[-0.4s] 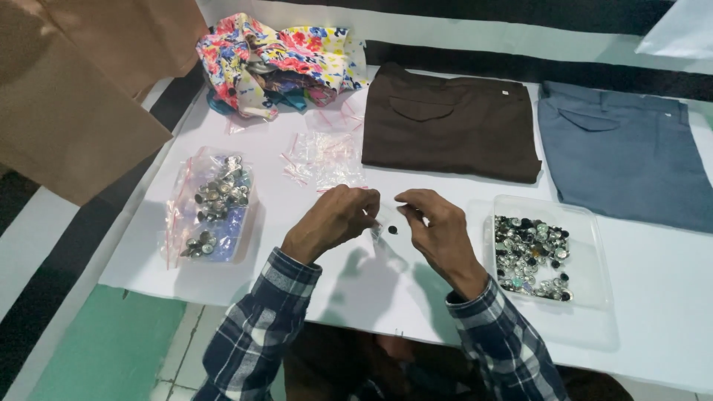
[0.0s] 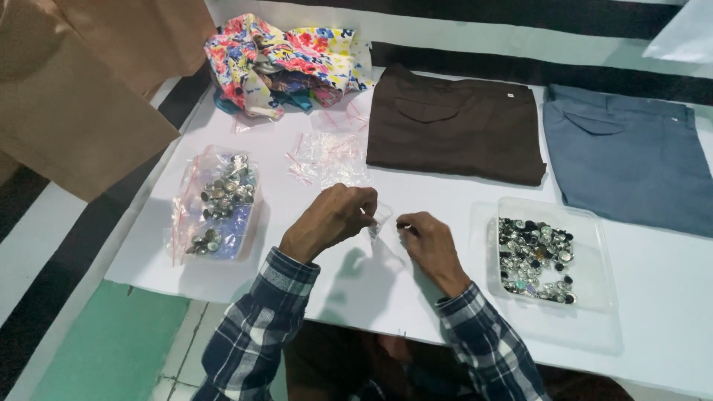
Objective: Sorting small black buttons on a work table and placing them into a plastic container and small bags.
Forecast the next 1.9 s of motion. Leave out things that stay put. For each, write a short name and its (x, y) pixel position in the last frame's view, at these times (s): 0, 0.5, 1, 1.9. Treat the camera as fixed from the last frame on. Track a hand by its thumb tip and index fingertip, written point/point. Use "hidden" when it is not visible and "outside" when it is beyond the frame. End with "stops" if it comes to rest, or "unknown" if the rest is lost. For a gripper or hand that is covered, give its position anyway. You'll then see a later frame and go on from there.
small clear zip bag: (379, 222) (391, 216) (397, 229) (390, 240)
left hand: (367, 221)/(368, 218) (378, 218)/(379, 214) (400, 226)/(403, 194) (395, 232)/(397, 226)
right hand: (402, 230)/(398, 220) (403, 225)/(413, 205) (412, 227)/(408, 221) (404, 227)/(399, 225)

